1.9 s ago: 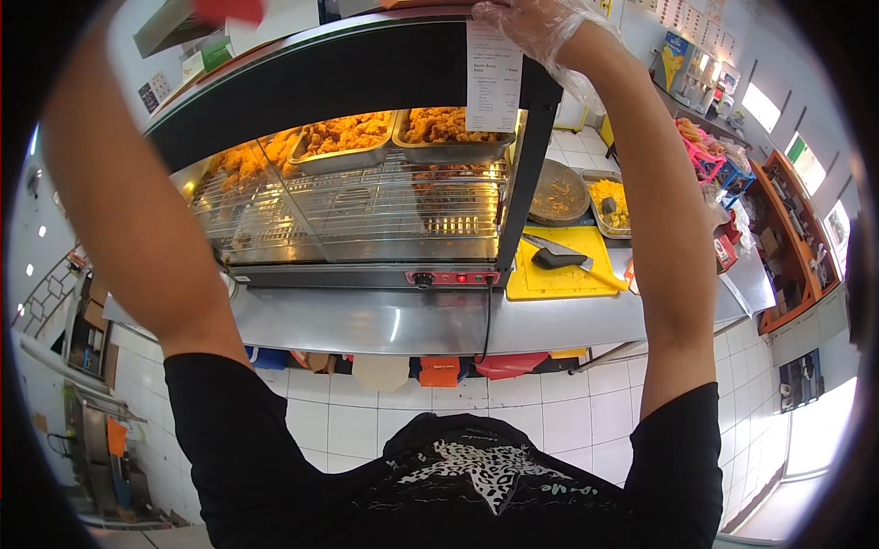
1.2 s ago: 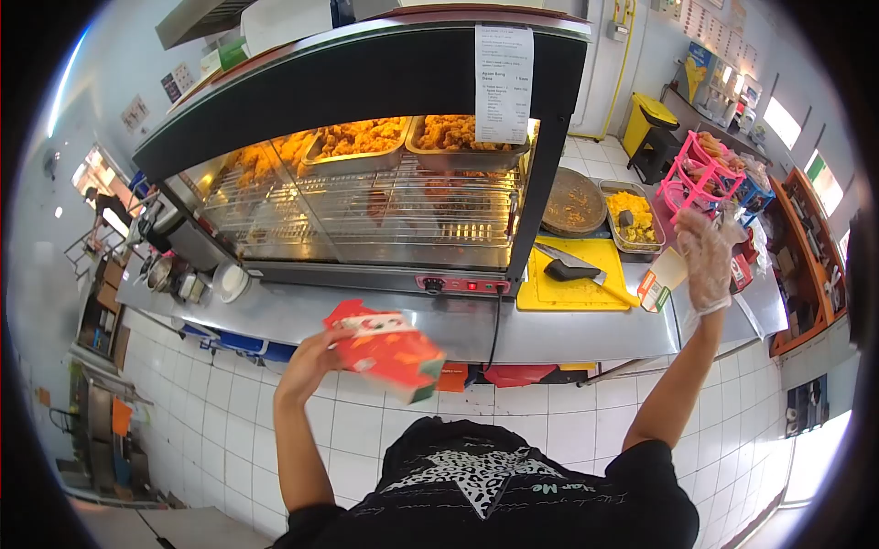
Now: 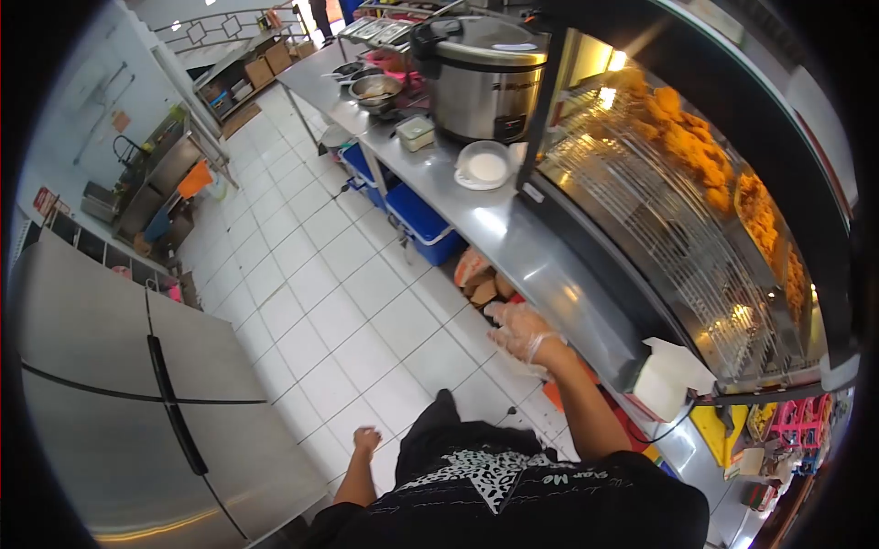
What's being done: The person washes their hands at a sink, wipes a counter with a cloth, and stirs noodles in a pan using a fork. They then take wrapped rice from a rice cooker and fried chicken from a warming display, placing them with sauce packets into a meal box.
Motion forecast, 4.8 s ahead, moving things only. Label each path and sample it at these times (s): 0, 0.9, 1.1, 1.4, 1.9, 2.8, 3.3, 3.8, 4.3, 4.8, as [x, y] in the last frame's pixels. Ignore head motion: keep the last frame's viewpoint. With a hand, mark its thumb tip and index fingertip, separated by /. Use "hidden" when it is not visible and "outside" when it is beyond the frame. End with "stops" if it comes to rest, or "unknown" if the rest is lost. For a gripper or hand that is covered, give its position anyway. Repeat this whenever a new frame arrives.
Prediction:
steel rice cooker lid: [488, 38] [459, 12] [461, 7] outside outside [467, 3] [493, 41] [501, 27] stops
white wrapped rice portion: hidden hidden hidden [429, 20] [457, 70] [403, 77] [469, 360] [664, 376] [668, 365] [664, 374]
left hand: [377, 430]/[378, 427] [434, 24]/[437, 15] [437, 12]/[451, 4] outside outside outside [436, 21]/[433, 17] [589, 95]/[573, 62] [646, 132]/[633, 93] [776, 351]/[795, 328]
right hand: [492, 339]/[494, 316] [422, 134]/[428, 132] [419, 107]/[426, 107] [413, 40]/[423, 39] [459, 73]/[471, 84] [395, 94]/[415, 89] [483, 362]/[484, 370] [658, 376]/[667, 391] [654, 365]/[670, 370] [656, 379]/[667, 376]

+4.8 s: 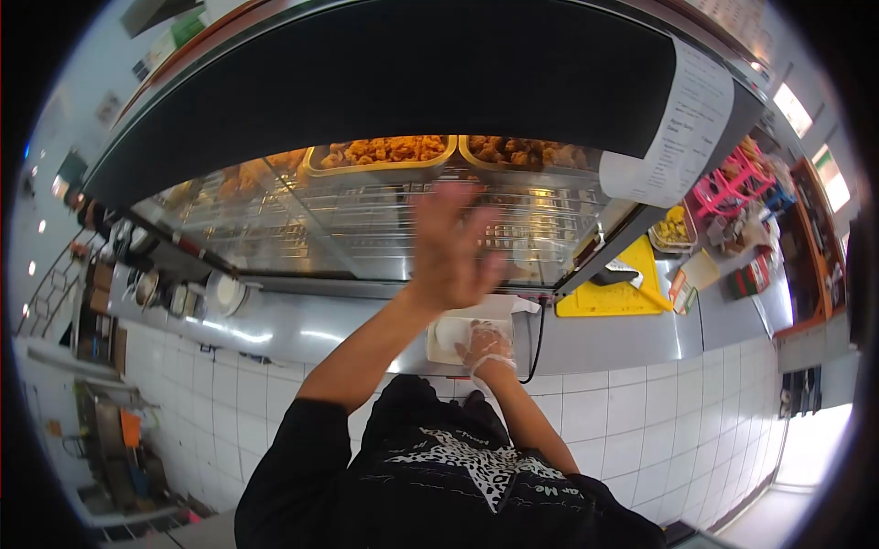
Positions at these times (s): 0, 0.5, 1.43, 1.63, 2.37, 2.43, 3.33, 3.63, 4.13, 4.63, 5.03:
sliding glass warmer door: [247, 220] [247, 220] [260, 229] [270, 226] [294, 225] stops
fried chicken piece: hidden hidden hidden hidden hidden hidden hidden hidden [288, 220] [277, 246] [318, 320]
left hand: [492, 253]/[476, 204] [531, 250]/[550, 203] [200, 254]/[195, 248] [201, 267]/[197, 258] [278, 455]/[280, 461] [292, 474]/[293, 480] [306, 480]/[304, 485] [300, 478]/[300, 482] [294, 466]/[296, 465] [224, 372]/[226, 370] [190, 262]/[186, 248]
right hand: [455, 345]/[476, 324] [479, 346]/[483, 327] [538, 282]/[545, 264] [324, 331]/[323, 327] unknown

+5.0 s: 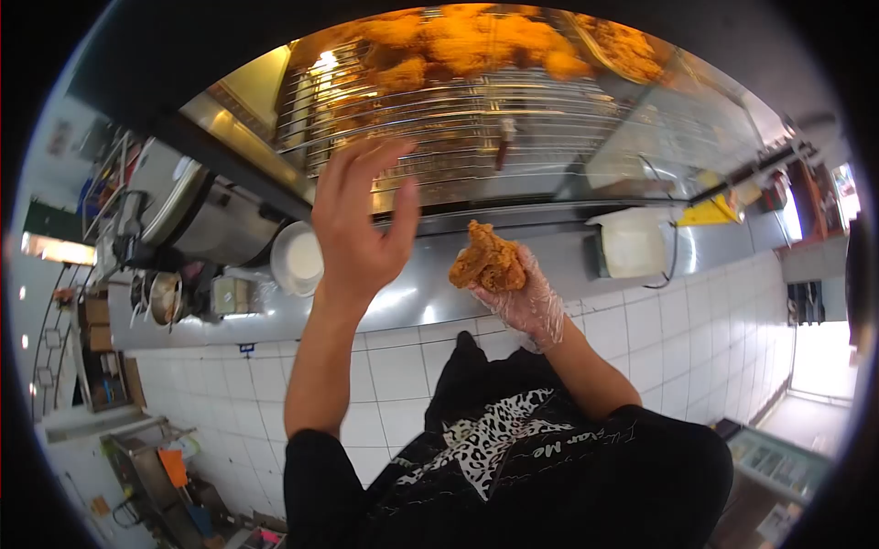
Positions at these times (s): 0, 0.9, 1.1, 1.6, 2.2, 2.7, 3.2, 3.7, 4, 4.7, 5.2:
sliding glass warmer door: [584, 137] [542, 147] [600, 147] [608, 152] stops
fried chicken piece: [486, 261] [682, 273] [685, 272] [667, 263] [617, 256] stops
black stone pestle: hidden [711, 197] [711, 197] [711, 197] [708, 192] [706, 189] [647, 253] [639, 244] [640, 253] [633, 236] [635, 246]
left hand: [412, 184]/[410, 153] [451, 139]/[453, 91] [539, 165]/[512, 114] [534, 154]/[475, 133] [609, 252]/[599, 247] [605, 260]/[595, 252] [602, 266]/[594, 250] stops
right hand: [521, 244]/[478, 244] [726, 290]/[706, 267] [733, 287]/[715, 268] [724, 259]/[704, 244] [700, 227]/[695, 218] [713, 203]/[711, 189] [657, 261]/[654, 244] [646, 256]/[647, 238] [650, 263]/[651, 249] [643, 251]/[645, 233] [649, 251]/[647, 238]

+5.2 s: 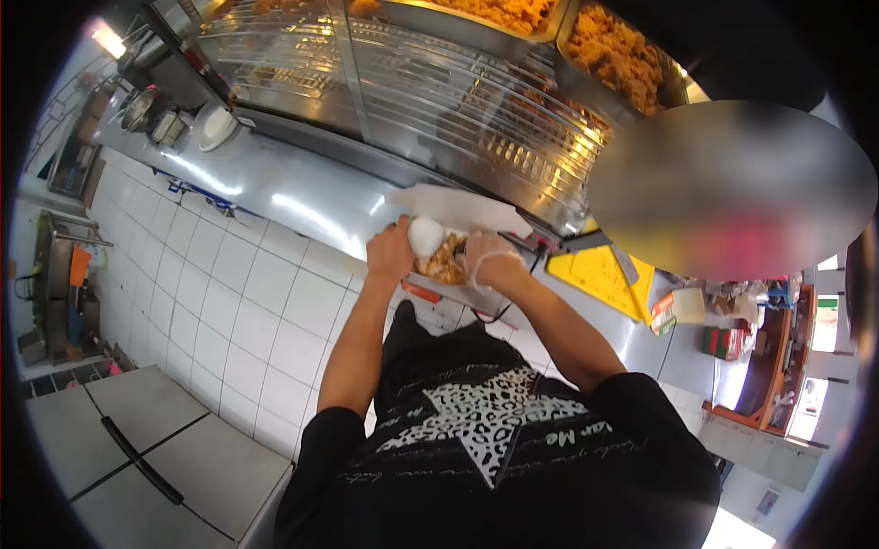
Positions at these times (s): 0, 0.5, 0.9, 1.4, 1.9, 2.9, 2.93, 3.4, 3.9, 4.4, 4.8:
red cardboard meal box: [446, 250] [466, 251] [472, 256] [467, 258] [458, 250] [465, 293] [462, 298] [511, 408] [620, 387] [636, 423] [664, 415]
white wrapped rice portion: [424, 236] [424, 236] [424, 236] [424, 236] [424, 236] [421, 264] [418, 268] [468, 377] [606, 374] [638, 393] [658, 404]
fried chicken piece: [444, 261] [444, 261] [444, 261] [444, 261] [470, 254] [454, 271] [452, 273] [497, 384] [607, 394] [623, 437] [655, 421]
black stone pestle: [463, 250] [553, 291] [603, 251] [598, 246] [605, 256] stops
left hand: [402, 243]/[404, 224] [404, 228]/[402, 212] [407, 214]/[400, 223] [412, 227]/[406, 219] [412, 226]/[415, 213] [404, 261]/[403, 248] [401, 267]/[399, 254] [462, 378]/[457, 364] [626, 382]/[621, 358] [628, 446]/[659, 406] [659, 418]/[682, 386]
right hand: [466, 257]/[479, 247] [557, 277]/[552, 278] [606, 258]/[621, 255] [599, 264]/[615, 252] [429, 298]/[434, 273] [478, 274]/[497, 261] [477, 274]/[495, 263] [543, 369]/[518, 361] [639, 390]/[622, 374] [643, 425]/[629, 410] [670, 421]/[662, 410]

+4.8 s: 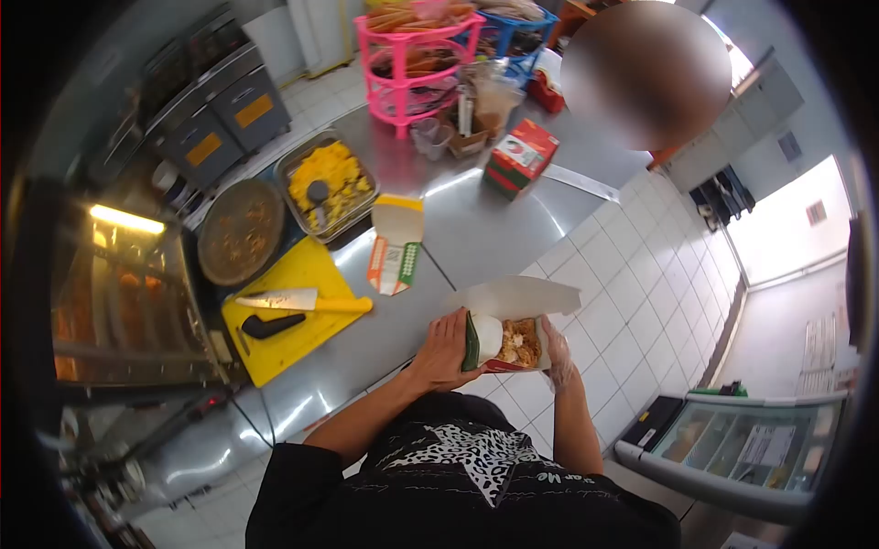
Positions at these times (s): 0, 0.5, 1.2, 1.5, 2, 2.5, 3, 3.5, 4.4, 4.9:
red cardboard meal box: [508, 338] [494, 236] [510, 207] [508, 207] [575, 90] stops
white wrapped rice portion: [488, 336] [470, 249] [463, 247] stops
fried chicken piece: [518, 344] [504, 241] [498, 231] stops
green and red sauce sachet: hidden hidden hidden hidden hidden [522, 51] [543, 83] [549, 91] [558, 88] [529, 204]
clear bag of orange sauce: hidden hidden hidden hidden hidden hidden [428, 58] [432, 56] [449, 52] [526, 182]
left hand: [483, 367]/[464, 310] [491, 277]/[457, 232] [500, 272]/[457, 255] [487, 280]/[462, 263] [482, 164]/[468, 151] [429, 61]/[414, 57] [432, 67]/[410, 60] [432, 59]/[426, 56] [446, 55]/[443, 52] [513, 175]/[509, 178]
right hand: [542, 317]/[523, 315] [519, 222]/[515, 216] [584, 130]/[577, 131] [527, 52]/[522, 46] [491, 50]/[486, 40] [525, 49]/[525, 47] [547, 81]/[548, 82] [553, 89]/[553, 91] [563, 86]/[562, 88] [532, 196]/[528, 198]

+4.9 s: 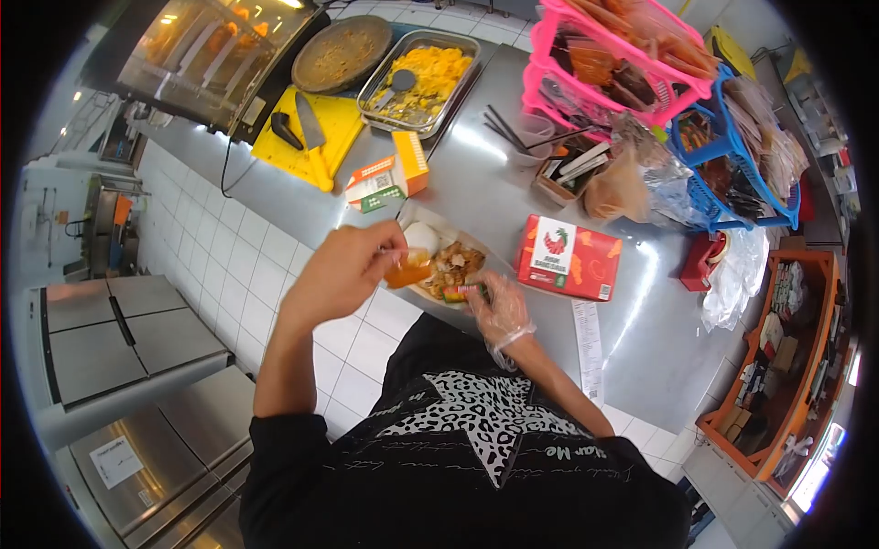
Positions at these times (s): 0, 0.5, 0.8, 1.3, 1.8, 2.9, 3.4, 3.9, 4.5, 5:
red cardboard meal box: [442, 261] [441, 257] [428, 255] [421, 252] stops
green and red sauce sachet: [463, 291] [397, 271] [383, 255] hidden hidden hidden hidden hidden hidden hidden
clear bag of orange sauce: [407, 269] [382, 271] [360, 267] hidden hidden hidden hidden hidden hidden hidden
left hand: [401, 248]/[401, 245] [366, 272]/[376, 260] [352, 270]/[351, 246] [313, 286]/[308, 269] [256, 315]/[252, 306] [167, 237]/[159, 231] [156, 211]/[154, 213] [160, 215]/[164, 219] [195, 248]/[200, 250] [194, 266]/[197, 268]
right hand: [475, 291]/[475, 286] [407, 270]/[410, 266] [390, 266]/[398, 256] [387, 258]/[398, 258] [248, 251]/[250, 244] [172, 202]/[189, 205] [160, 171]/[174, 169] [125, 199]/[135, 166] [170, 217]/[176, 211] [209, 225]/[217, 222]

